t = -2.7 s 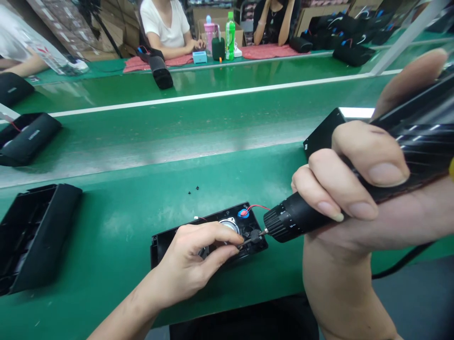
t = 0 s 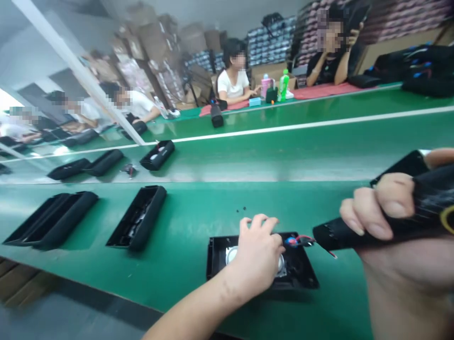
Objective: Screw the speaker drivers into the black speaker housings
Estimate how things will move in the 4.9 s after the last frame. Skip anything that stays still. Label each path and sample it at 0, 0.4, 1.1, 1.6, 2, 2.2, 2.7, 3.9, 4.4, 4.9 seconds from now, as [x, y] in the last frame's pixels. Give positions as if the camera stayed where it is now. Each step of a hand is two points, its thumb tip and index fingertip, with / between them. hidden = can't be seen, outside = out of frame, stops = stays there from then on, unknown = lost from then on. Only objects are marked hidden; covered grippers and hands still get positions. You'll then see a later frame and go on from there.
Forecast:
black electric screwdriver: hidden outside outside outside outside [448, 184] [448, 183] [302, 183] [295, 181] hidden
left hand: [285, 248]/[281, 250] [276, 245]/[274, 245] [282, 250]/[280, 253] [281, 246]/[282, 252] [287, 250]/[282, 252] [288, 252]/[280, 251] [295, 255]/[283, 249] [282, 292]/[272, 250] [282, 290]/[273, 249] [278, 284]/[270, 251]

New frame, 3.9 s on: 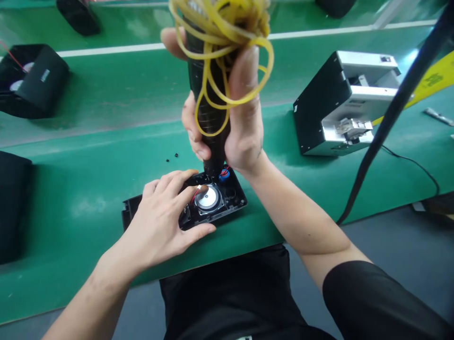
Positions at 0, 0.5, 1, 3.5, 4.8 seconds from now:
round speaker driver with red wire: hidden hidden hidden [55, 139] [111, 150]
left hand: [215, 224]/[206, 191] [215, 222]/[206, 190] [212, 219]/[204, 193] [106, 151]/[93, 135] unknown
right hand: [221, 26]/[165, 36] [216, 60]/[176, 62] unknown

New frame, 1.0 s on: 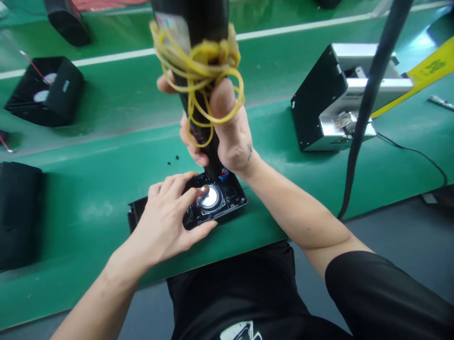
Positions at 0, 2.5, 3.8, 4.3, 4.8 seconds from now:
round speaker driver with red wire: [3, 138] [94, 156] [114, 156] stops
left hand: [214, 219]/[205, 193] [110, 157]/[97, 142] unknown

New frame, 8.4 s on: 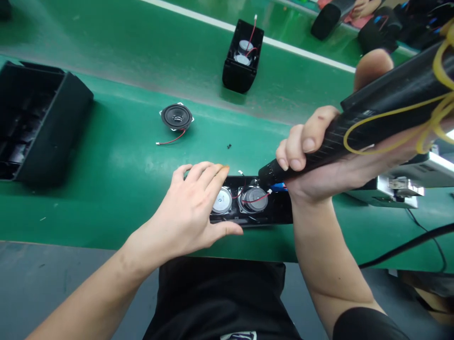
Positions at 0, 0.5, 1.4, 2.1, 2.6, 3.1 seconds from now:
black electric screwdriver: [362, 123] [333, 129] hidden [324, 133] [350, 127] [431, 177]
left hand: [244, 230]/[233, 172] [234, 231]/[232, 168] [235, 228]/[230, 168] [235, 226]/[230, 170] [234, 237]/[227, 169] [225, 153]/[225, 148]

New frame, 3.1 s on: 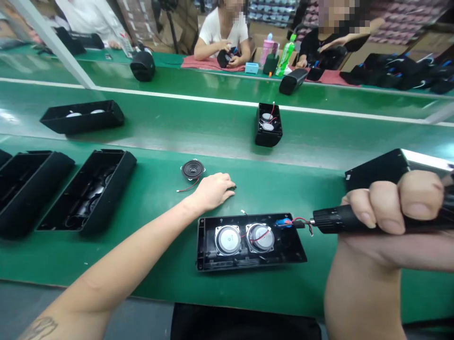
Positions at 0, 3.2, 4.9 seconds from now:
left hand: [233, 192]/[233, 187] [249, 268]/[260, 230] [253, 283]/[259, 234]

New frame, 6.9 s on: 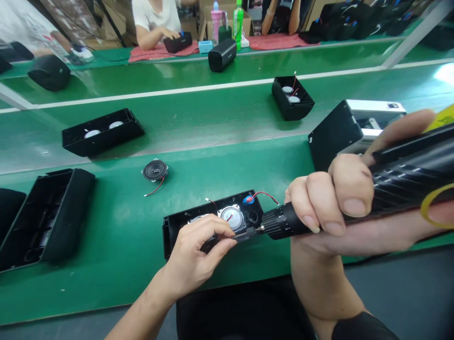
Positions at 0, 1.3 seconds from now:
black electric screwdriver: [376, 187] [310, 196]
left hand: [233, 238]/[233, 241] [234, 249]/[235, 213]

